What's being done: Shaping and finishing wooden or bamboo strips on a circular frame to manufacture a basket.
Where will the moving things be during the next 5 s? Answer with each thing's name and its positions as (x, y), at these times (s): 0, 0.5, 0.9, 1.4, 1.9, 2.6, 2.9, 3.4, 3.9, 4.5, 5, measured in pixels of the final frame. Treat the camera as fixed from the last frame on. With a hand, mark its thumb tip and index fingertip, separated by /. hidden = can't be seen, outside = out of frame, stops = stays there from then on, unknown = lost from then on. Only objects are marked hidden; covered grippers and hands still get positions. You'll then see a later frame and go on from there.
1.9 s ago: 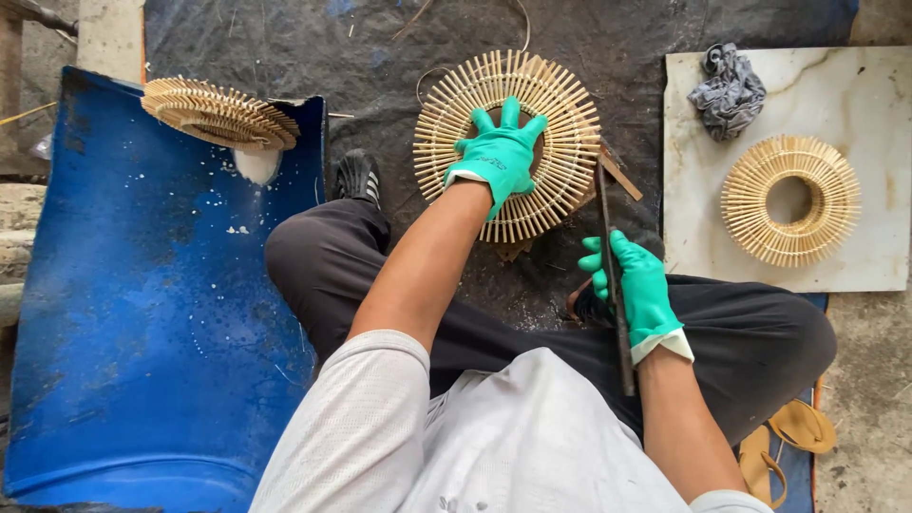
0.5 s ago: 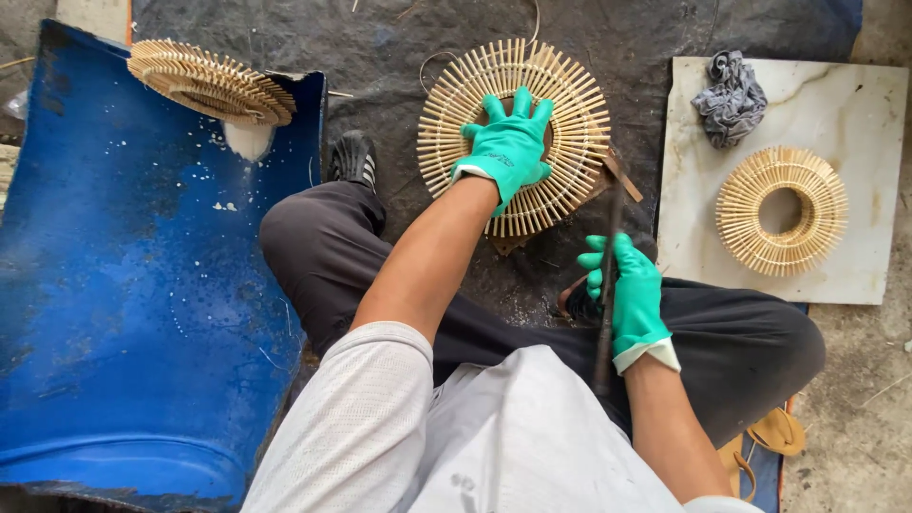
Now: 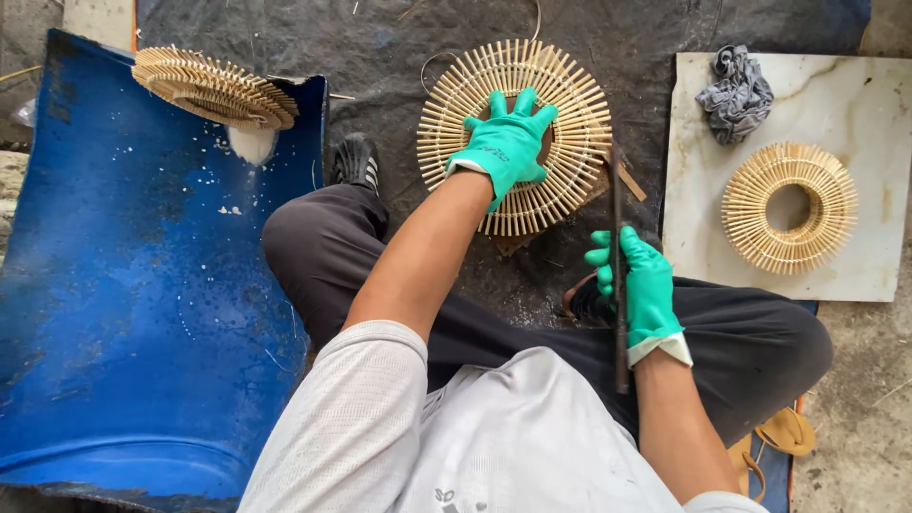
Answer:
long dark metal file: (617, 268) (615, 266) (613, 267) (617, 266) (616, 272) (614, 268) (616, 262) (616, 268) (610, 277) (604, 291) (598, 288)
left hand: (539, 182)/(554, 112) (544, 171)/(548, 103) (541, 183)/(549, 106) (540, 175)/(550, 118) (530, 184)/(545, 108) (515, 186)/(552, 127) (527, 181)/(546, 116) (515, 186)/(549, 117) (517, 189)/(540, 104) (535, 181)/(524, 90) (530, 183)/(524, 94)
right hand: (623, 229)/(593, 238) (629, 224)/(599, 235) (622, 224)/(593, 236) (630, 221)/(602, 231) (620, 225)/(591, 237) (618, 225)/(590, 238) (623, 220)/(595, 233) (616, 221)/(589, 236) (620, 231)/(589, 242) (621, 242)/(591, 251) (605, 242)/(576, 254)

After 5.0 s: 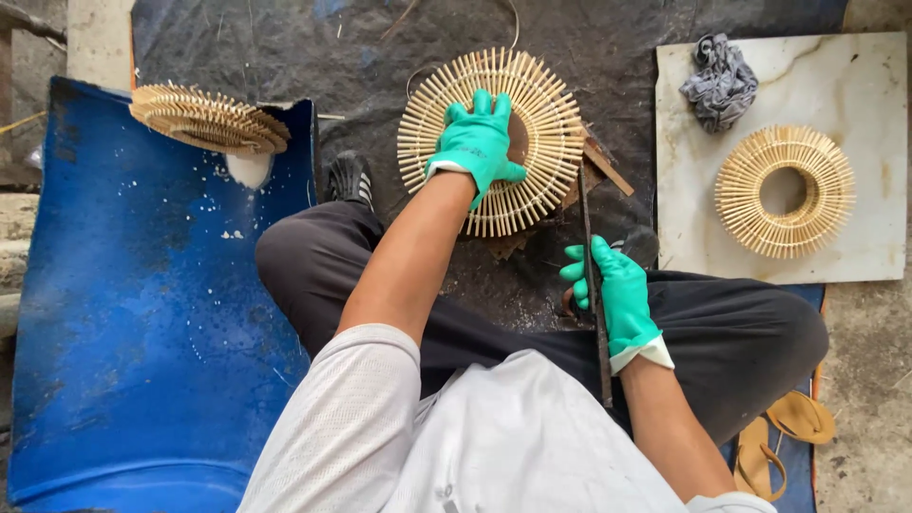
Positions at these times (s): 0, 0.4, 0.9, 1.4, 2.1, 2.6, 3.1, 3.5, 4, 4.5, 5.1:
long dark metal file: (594, 285) (584, 272) (597, 273) (601, 267) (591, 273) (599, 276) (598, 273) (596, 272) (601, 265) (601, 272) (598, 264)
left hand: (518, 187)/(505, 103) (527, 178)/(515, 109) (516, 184)/(522, 107) (519, 185)/(529, 118) (515, 193)/(530, 114) (515, 184)/(530, 124) (509, 188)/(523, 107) (516, 182)/(531, 115) (506, 190)/(490, 103) (495, 183)/(475, 115) (497, 181)/(481, 127)
right hand: (597, 239)/(570, 253) (597, 236)/(567, 247) (599, 230)/(572, 243) (610, 226)/(581, 238) (606, 227)/(578, 240) (601, 228)/(573, 243) (607, 228)/(579, 241) (600, 225)/(572, 240) (612, 221)/(580, 234) stops

